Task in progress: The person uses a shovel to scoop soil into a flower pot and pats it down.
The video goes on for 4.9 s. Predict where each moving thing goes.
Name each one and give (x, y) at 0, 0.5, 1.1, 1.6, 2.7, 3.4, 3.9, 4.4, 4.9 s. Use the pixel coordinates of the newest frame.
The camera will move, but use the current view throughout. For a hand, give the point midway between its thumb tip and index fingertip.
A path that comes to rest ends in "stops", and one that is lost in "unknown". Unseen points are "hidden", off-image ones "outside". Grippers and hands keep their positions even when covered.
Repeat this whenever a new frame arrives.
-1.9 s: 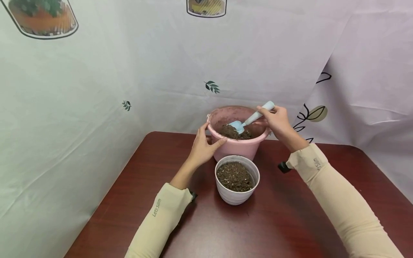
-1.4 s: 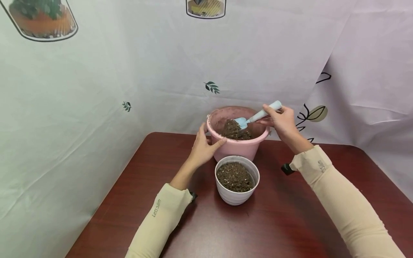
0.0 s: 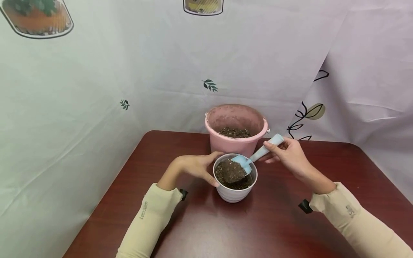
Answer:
light blue garden shovel: (253, 158) (260, 156) (265, 149) (263, 144) (240, 116) (232, 119) (232, 121) (233, 125) (234, 125)
right hand: (263, 145) (271, 144) (274, 138) (273, 136) (246, 107) (233, 110) (233, 115) stops

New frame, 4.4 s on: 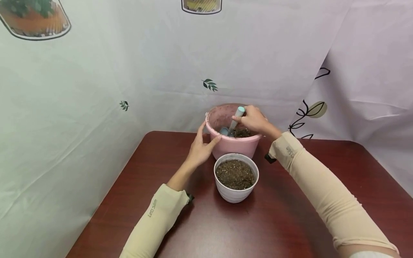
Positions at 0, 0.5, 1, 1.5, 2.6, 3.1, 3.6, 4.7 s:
light blue garden shovel: (233, 125) (234, 124) (235, 121) (243, 118) (264, 126) (260, 150) (259, 150) (268, 147)
left hand: (210, 128) (209, 128) (210, 128) (206, 128) (222, 167) stops
right hand: (232, 119) (232, 117) (237, 110) (251, 105) (282, 111) (273, 137) (270, 139) (279, 136)

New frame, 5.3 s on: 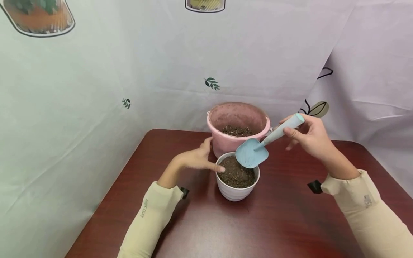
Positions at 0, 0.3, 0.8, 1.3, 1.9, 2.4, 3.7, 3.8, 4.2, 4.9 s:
light blue garden shovel: (267, 140) (269, 130) (263, 104) (237, 111) (234, 122) (236, 123) (244, 118) (247, 117) (254, 114) (266, 129)
left hand: (216, 151) (210, 129) (214, 120) (212, 122) (211, 125) (213, 125) (212, 125) (212, 125) (211, 125) (217, 145)
right hand: (281, 128) (287, 113) (277, 90) (241, 100) (236, 114) (236, 116) (252, 104) (256, 103) (266, 102) (285, 115)

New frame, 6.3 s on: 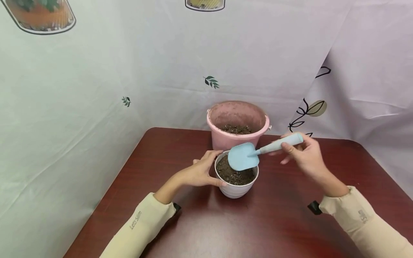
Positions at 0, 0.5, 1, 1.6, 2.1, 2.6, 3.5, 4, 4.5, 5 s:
light blue garden shovel: (263, 150) (251, 167) (253, 171) (255, 170) (256, 169) (259, 169) (258, 169) (255, 168) (256, 169) (260, 169)
left hand: (223, 168) (222, 167) (230, 170) (221, 166) (221, 173) (231, 184) (227, 183) (221, 175) (224, 182) (232, 180)
right hand: (279, 143) (261, 166) (262, 174) (266, 173) (267, 172) (268, 171) (266, 171) (264, 170) (263, 171) (267, 170)

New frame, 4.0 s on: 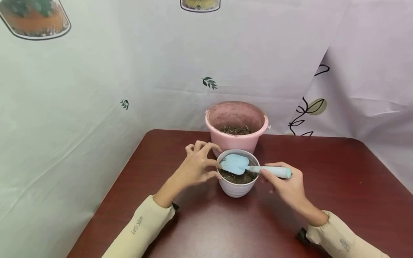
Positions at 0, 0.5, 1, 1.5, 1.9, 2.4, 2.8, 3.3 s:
light blue garden shovel: (254, 169) (255, 170) (259, 170) (261, 169) (264, 168) (271, 153) (278, 112) hidden
left hand: (219, 176) (222, 183) (231, 181) (226, 167) stops
right hand: (263, 171) (261, 172) (266, 171) (269, 169) (273, 166) (280, 143) (283, 100) unknown

